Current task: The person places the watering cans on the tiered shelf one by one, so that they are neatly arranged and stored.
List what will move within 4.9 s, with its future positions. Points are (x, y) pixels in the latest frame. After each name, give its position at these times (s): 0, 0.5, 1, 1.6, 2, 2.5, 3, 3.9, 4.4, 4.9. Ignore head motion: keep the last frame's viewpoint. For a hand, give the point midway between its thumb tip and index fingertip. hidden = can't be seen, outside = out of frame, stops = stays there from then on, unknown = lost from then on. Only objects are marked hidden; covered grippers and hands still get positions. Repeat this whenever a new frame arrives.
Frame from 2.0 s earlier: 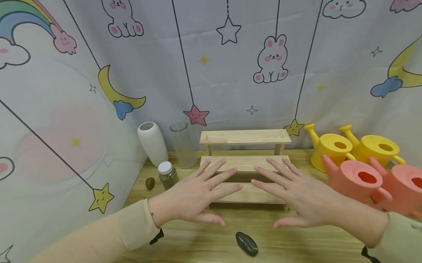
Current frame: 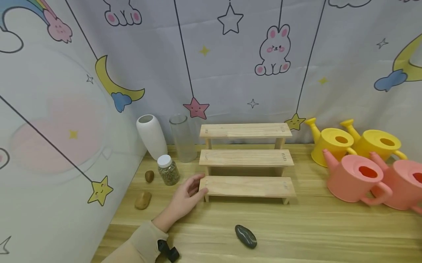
pink watering can: (404, 184) (415, 165) (347, 146) (256, 122) (236, 119) (224, 114) stops
right hand: (361, 170) (400, 149) unknown

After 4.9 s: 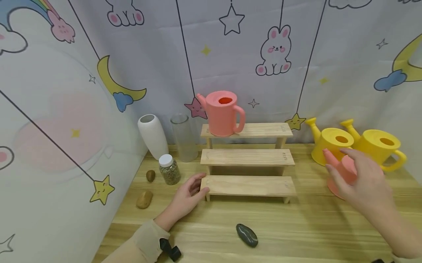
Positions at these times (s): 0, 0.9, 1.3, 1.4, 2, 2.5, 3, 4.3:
pink watering can: (344, 175) (344, 175) (344, 175) (356, 180) (352, 178) (348, 157) (325, 127) (277, 114)
right hand: (332, 158) (382, 184) (381, 188) (379, 189) (370, 190) (371, 172) (346, 143) (296, 119)

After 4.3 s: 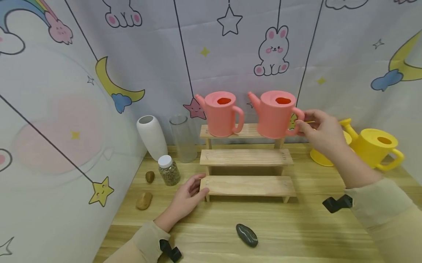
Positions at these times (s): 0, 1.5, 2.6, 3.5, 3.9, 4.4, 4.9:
right hand: (294, 119) (288, 118) (363, 138) (400, 168) (392, 166) stops

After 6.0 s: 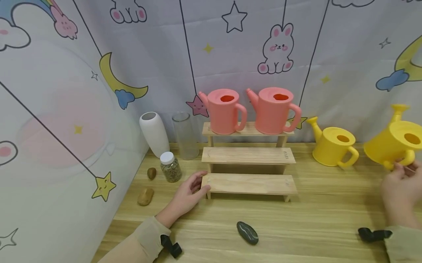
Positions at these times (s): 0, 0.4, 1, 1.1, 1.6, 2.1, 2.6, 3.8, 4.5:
yellow watering can: (396, 144) (395, 122) (338, 117) (326, 120) (274, 128) (230, 138) (225, 141) (223, 145) (222, 145)
right hand: (401, 161) (396, 146) (341, 150) (331, 153) (284, 159) (250, 157) (242, 156) stops

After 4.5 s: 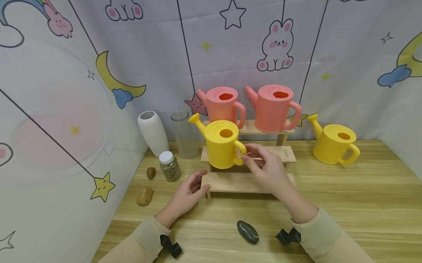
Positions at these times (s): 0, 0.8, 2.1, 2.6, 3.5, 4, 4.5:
yellow watering can: (334, 144) (334, 144) (334, 144) (334, 144) (335, 148) (344, 125) hidden
right hand: (241, 152) (274, 142) (343, 138) (349, 145) (347, 156) (357, 139) (371, 130)

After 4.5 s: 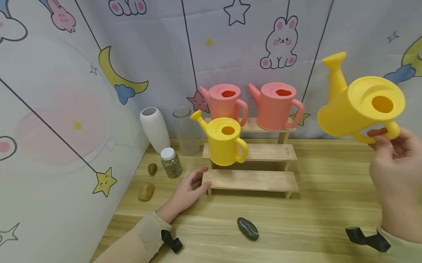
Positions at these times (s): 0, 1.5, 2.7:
yellow watering can: (361, 107) (283, 139) (278, 143)
right hand: (375, 129) (297, 155) (294, 152)

